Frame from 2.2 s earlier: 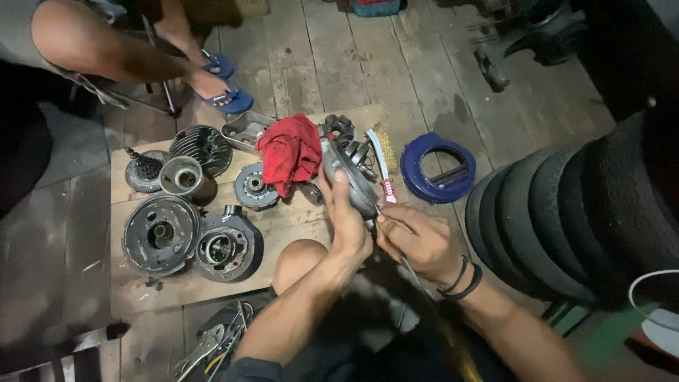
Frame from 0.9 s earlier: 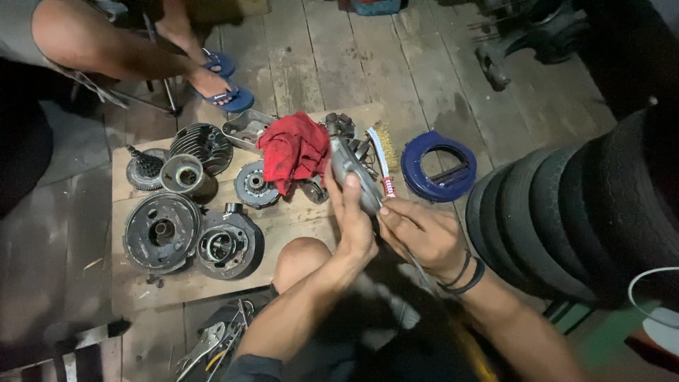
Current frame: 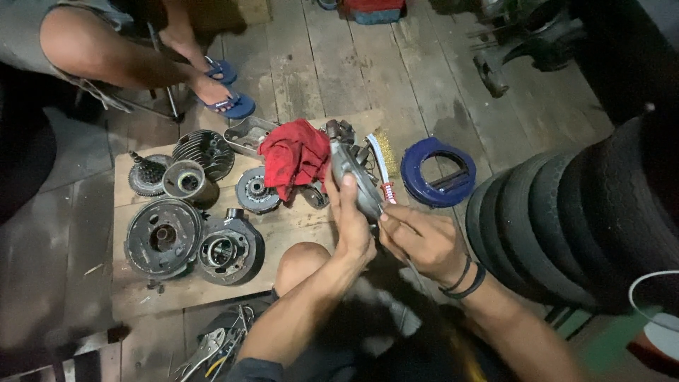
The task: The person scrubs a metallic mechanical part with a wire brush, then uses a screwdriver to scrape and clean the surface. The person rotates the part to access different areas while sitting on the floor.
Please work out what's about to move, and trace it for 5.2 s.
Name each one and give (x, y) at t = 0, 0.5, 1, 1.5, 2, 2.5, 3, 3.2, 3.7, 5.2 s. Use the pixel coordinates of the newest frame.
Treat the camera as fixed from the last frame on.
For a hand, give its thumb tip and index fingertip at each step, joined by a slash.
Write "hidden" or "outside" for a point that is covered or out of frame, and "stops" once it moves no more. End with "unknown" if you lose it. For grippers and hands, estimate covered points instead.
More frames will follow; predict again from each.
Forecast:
round metal engine cover with lever: (358, 185) (364, 186) (368, 181) (376, 174) (408, 172) (422, 174) (422, 188) (414, 184) (379, 166) (378, 166)
long screwdriver with amber handle: (430, 297) (436, 300) (563, 107) (573, 95) (584, 84) (594, 73) (486, 120) (507, 107) (448, 267) (448, 267)
left hand: (351, 174)/(332, 158) (361, 177)/(336, 161) (339, 165)/(359, 159) (364, 152)/(357, 144) (412, 147)/(392, 134) (423, 145)/(409, 139) (432, 163)/(414, 152) (416, 157)/(405, 152) (365, 138)/(377, 150) (365, 147)/(352, 140)
right hand: (375, 219)/(385, 228) (381, 218)/(389, 227) (528, 118)/(513, 143) outside outside (551, 128)/(528, 151) (475, 155)/(470, 176) (472, 158)/(470, 180) (408, 208)/(413, 206) (398, 207)/(402, 206)

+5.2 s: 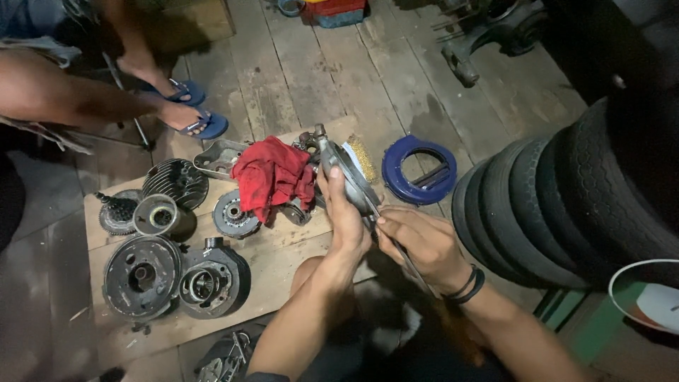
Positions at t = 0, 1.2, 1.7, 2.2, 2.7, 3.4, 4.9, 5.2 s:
long screwdriver with amber handle: (429, 286) (431, 288) (434, 288) (429, 286) (429, 290) (432, 295) (460, 264) (488, 217)
left hand: (334, 165)/(323, 157) (351, 171)/(337, 155) (330, 166)/(325, 157) (330, 162)/(331, 156) (343, 165)/(331, 152) (340, 174)/(326, 154) (300, 166)/(331, 164) (317, 150)/(346, 161)
right hand: (372, 228)/(375, 226) (373, 224)/(379, 221) (377, 234)/(380, 230) (376, 233)/(376, 229) (376, 231)/(382, 230) (376, 238)/(378, 234) (407, 215)/(409, 210) (444, 172)/(446, 168)

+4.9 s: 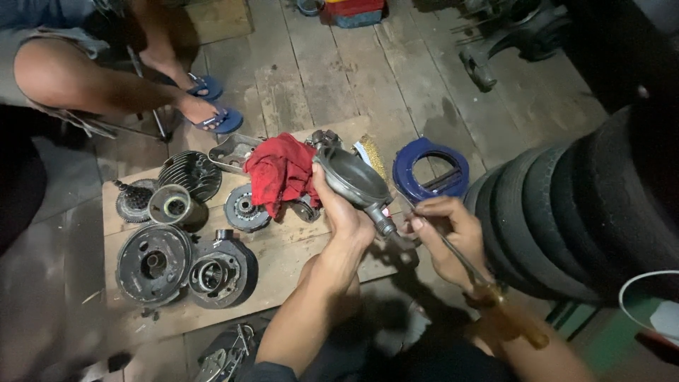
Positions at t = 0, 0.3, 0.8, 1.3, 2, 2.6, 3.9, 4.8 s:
round metal engine cover with lever: (354, 179) (370, 176) (421, 207) (399, 217) (392, 221) (394, 223) (383, 225) (367, 209)
long screwdriver with amber handle: (469, 267) (500, 221) (522, 218) (535, 231) (543, 173) (529, 197) (479, 231) (453, 320)
left hand: (312, 163)/(343, 162) (330, 147)/(358, 159) (435, 216)/(430, 191) (383, 196)/(388, 174) (386, 188)/(393, 172) (397, 187)/(403, 171) (381, 166)/(388, 162) (322, 161)/(333, 158)
right hand: (416, 216)/(419, 211) (457, 174)/(458, 170) (495, 156)/(496, 162) (486, 162)/(496, 148) (448, 172)/(440, 188) (431, 184)/(426, 200) (404, 231)/(408, 235) (389, 258)/(396, 256)

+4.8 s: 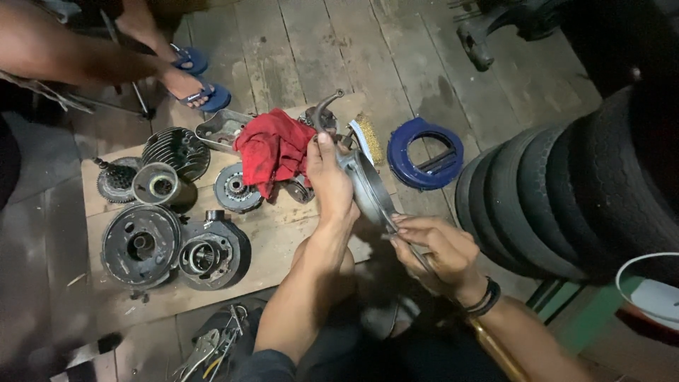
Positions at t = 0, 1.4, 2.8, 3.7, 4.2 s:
long screwdriver with amber handle: (454, 298) (448, 292) (447, 296) (456, 300) (458, 272)
left hand: (320, 137)/(331, 134) (311, 140)/(324, 140) (300, 138)/(310, 135) (305, 139)/(318, 141) (315, 142)/(334, 147)
right hand: (390, 237)/(396, 235) (384, 234)/(386, 230) (388, 235)/(394, 235) (389, 233)/(395, 234) (410, 212)/(417, 211)

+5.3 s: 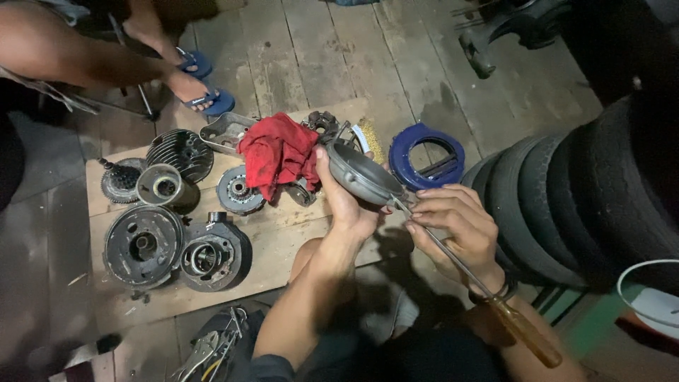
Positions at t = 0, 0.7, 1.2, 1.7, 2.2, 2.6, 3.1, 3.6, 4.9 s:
round metal engine cover with lever: (364, 174) (381, 182) (377, 183) (370, 179) (370, 178) (365, 178) (363, 178) (376, 179) (402, 184)
long screwdriver with amber handle: (474, 279) (474, 280) (476, 298) (488, 303) (534, 274) (504, 275) (506, 254) (510, 240) (519, 303)
left hand: (318, 151)/(353, 152) (356, 160)/(384, 158) (350, 155)/(351, 140) (329, 146)/(368, 152) (323, 151)/(378, 155) (320, 154)/(378, 153) (327, 159)/(383, 154) (335, 163)/(395, 159) (443, 239)/(368, 140)
right hand: (406, 224)/(414, 222) (399, 218)/(406, 217) (408, 225)/(413, 227) (411, 236)/(418, 238) (447, 221)/(449, 219) (424, 230)/(430, 228) (427, 218)/(434, 218) (483, 192)/(472, 189) (463, 233)/(455, 215)

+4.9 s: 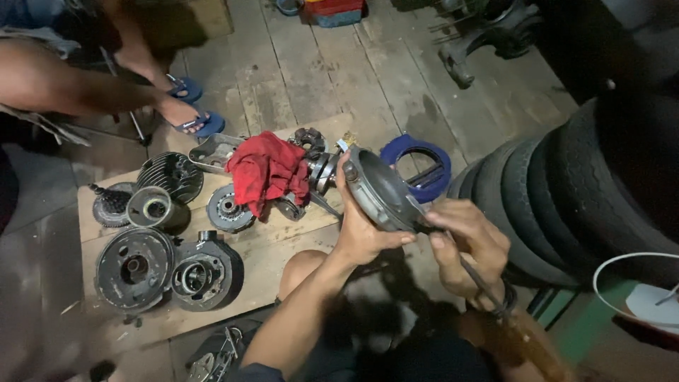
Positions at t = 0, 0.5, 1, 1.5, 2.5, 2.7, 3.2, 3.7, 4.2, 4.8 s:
round metal engine cover with lever: (380, 191) (371, 187) (368, 188) (373, 191) (366, 185) (380, 193) (362, 189) (351, 175) (355, 176) (366, 182)
long screwdriver with amber handle: (492, 298) (488, 298) (486, 301) (495, 302) (498, 290) (503, 299) (519, 278) (487, 287) (493, 288) (481, 286)
left hand: (422, 242)/(345, 151) (413, 237)/(328, 155) (413, 232)/(326, 158) (417, 233)/(331, 158) (410, 223)/(321, 154) (423, 239)/(338, 164) (418, 229)/(324, 160) (354, 188)/(327, 152) (364, 199)/(326, 150) (391, 207)/(337, 155)
right hand: (436, 234)/(428, 217) (426, 240)/(425, 242) (413, 235)/(412, 236) (423, 234)/(422, 236) (424, 230)/(423, 234) (422, 233)/(421, 233) (470, 218)/(466, 217) (413, 223)/(416, 223) (413, 219)/(414, 225) (402, 218)/(404, 223)

